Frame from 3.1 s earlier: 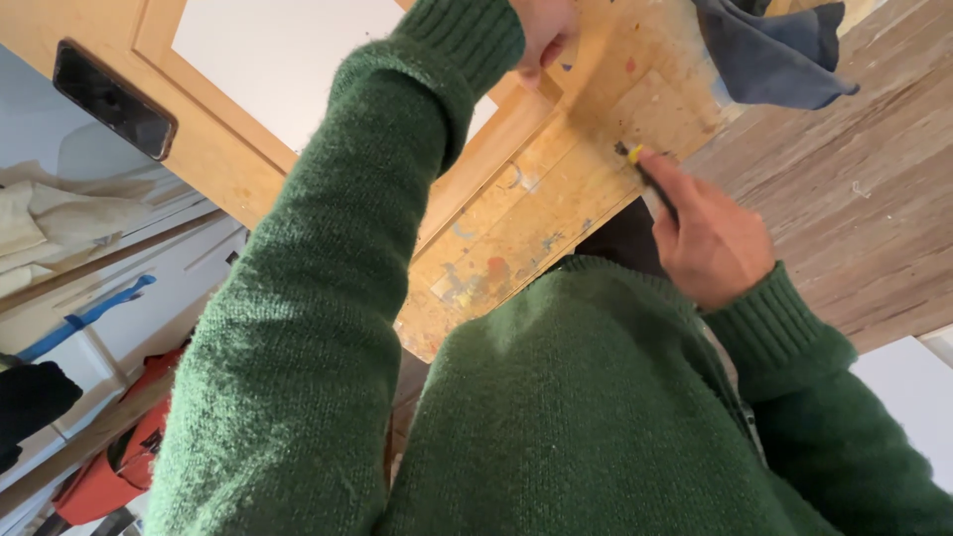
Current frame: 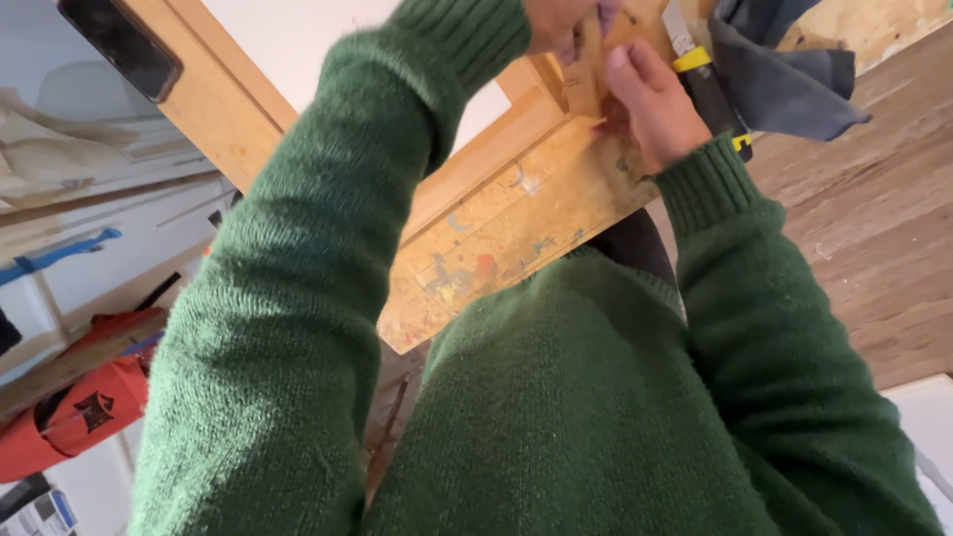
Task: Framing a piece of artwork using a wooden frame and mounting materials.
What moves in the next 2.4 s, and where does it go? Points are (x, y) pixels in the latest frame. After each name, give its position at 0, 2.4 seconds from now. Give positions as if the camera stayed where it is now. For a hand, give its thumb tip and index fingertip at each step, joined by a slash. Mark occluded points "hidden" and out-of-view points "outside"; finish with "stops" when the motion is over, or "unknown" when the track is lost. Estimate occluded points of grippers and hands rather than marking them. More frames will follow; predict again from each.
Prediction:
felt-backed wooden block: (585, 67) (575, 105)
right hand: (607, 67)/(597, 70) (583, 93)/(585, 72)

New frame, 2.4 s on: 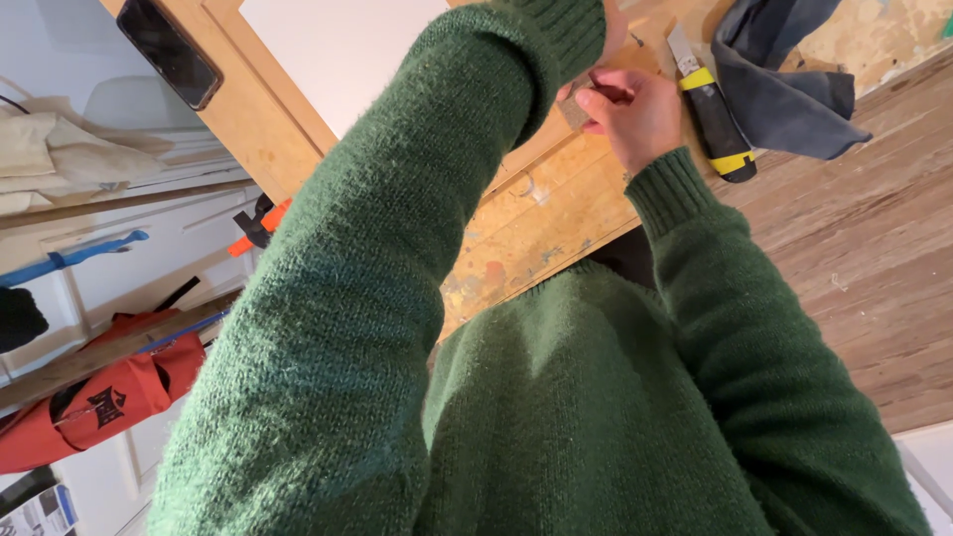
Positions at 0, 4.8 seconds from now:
yellow and black utility knife: (709, 107) (576, 188)
right hand: (585, 94)/(588, 75) (575, 225)/(557, 171)

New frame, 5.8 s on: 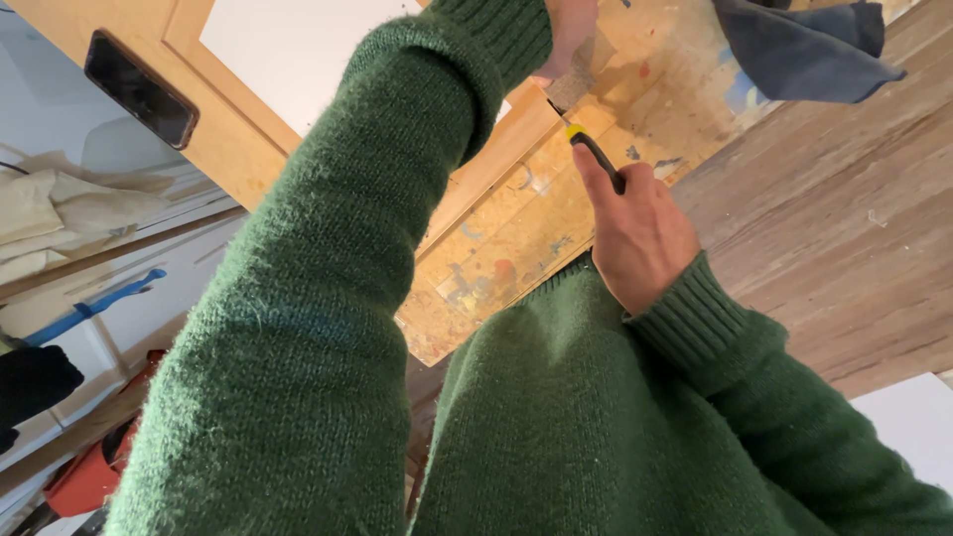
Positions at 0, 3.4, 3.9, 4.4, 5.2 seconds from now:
yellow and black utility knife: (599, 158) (696, 207) (707, 172) (657, 20) (697, 50)
felt-backed wooden block: (570, 86) hidden hidden hidden outside
right hand: (607, 208)/(582, 148) (706, 247)/(717, 191) (715, 207)/(733, 159) (668, 74)/(682, 9) (591, 173)/(596, 169)

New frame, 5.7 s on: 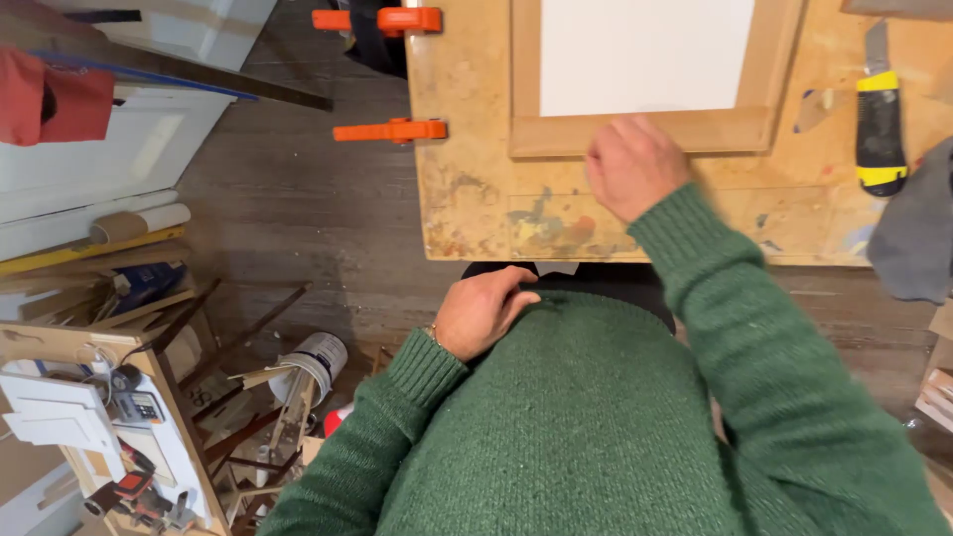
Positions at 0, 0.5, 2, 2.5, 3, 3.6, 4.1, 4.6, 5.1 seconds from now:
felt-backed wooden block: (898, 6) (898, 6) (898, 6) (898, 6) outside (709, 97) (683, 127) (602, 137) (555, 140)
left hand: (537, 300)/(530, 280) (478, 283)/(473, 265) (598, 140)/(605, 127) (555, 143)/(547, 137) (553, 173)/(534, 148) (545, 168)/(521, 133) (526, 166)/(512, 123) (521, 167)/(529, 108) (523, 163)/(536, 113)
right hand: (591, 157)/(603, 156) (540, 158)/(549, 156) (743, 136)/(746, 118) (763, 135)/(761, 122) (886, 48)/outside (712, 126)/(705, 69) (697, 156)/(693, 102) (618, 161)/(612, 113) (580, 163)/(568, 114)

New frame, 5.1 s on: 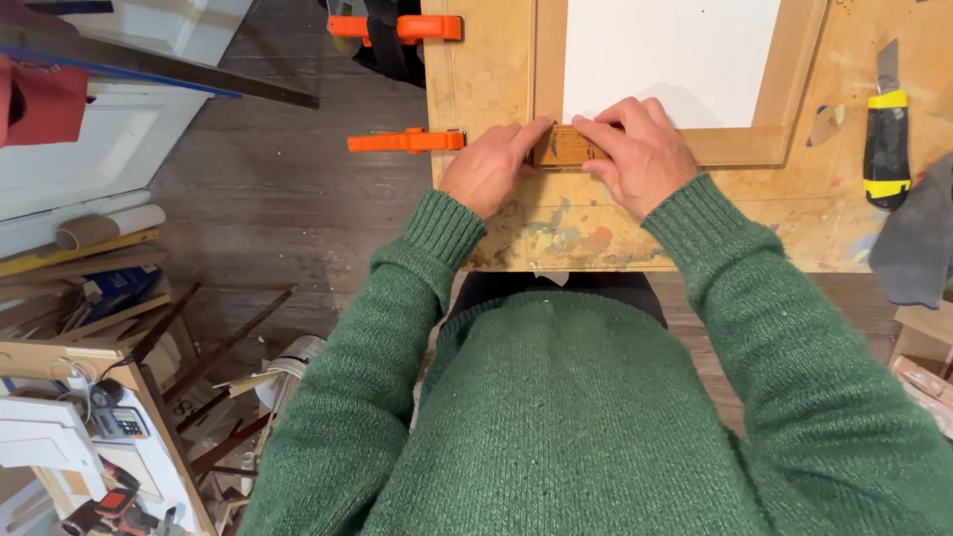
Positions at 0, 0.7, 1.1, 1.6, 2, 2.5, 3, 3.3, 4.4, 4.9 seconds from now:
felt-backed wooden block: (566, 146) (595, 137) (734, 124) (801, 120) (819, 118) (838, 57) outside outside hidden hidden
gray cloth: (920, 235) (920, 235) (920, 235) (920, 235) (920, 235) (927, 177) outside (882, 207) (942, 195) (942, 195)
left hand: (528, 166)/(544, 117) (547, 167)/(573, 118) (655, 147)/(695, 109) (718, 146)/(757, 103) (721, 135)/(758, 82) (743, 95)/(762, 42) outside (750, 143)/(745, 138) (646, 236)/(644, 223) (601, 246)/(598, 235)
right hand: (589, 170)/(579, 120) (739, 156)/(811, 96) (745, 183)/(807, 92) (763, 159)/(788, 96) (819, 173)/(876, 108) (902, 221)/outside outside (913, 192)/(947, 138) (822, 109)/(846, 119) (774, 177)/(787, 179)

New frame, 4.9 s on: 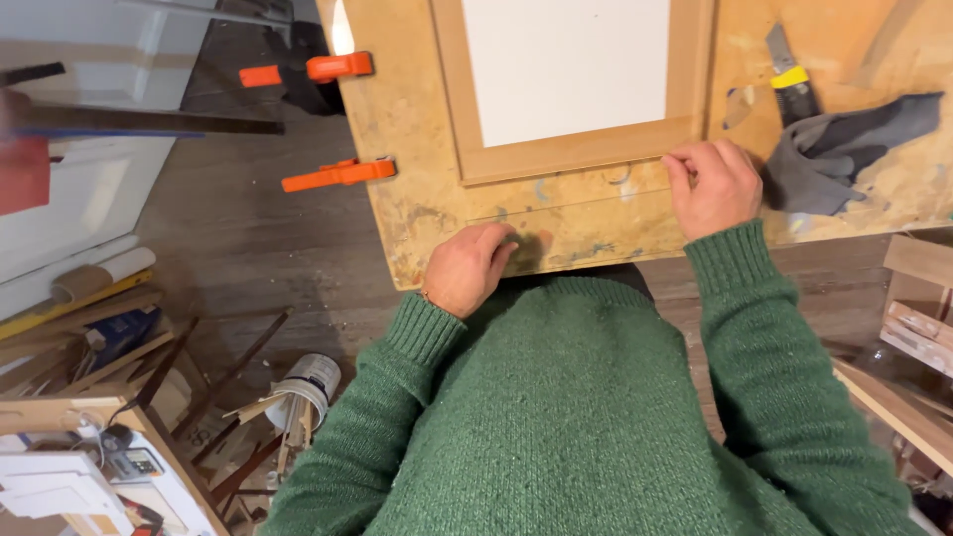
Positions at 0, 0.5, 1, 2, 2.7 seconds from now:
left hand: (511, 246)/(508, 236) (450, 264)/(446, 255) (419, 273)/(416, 263) (476, 238)/(456, 252) (453, 200)/(434, 179)
right hand: (670, 160)/(681, 160) (484, 187)/(496, 187) (450, 160)/(480, 153) (743, 51)/(748, 25) (759, 37)/(760, 6)

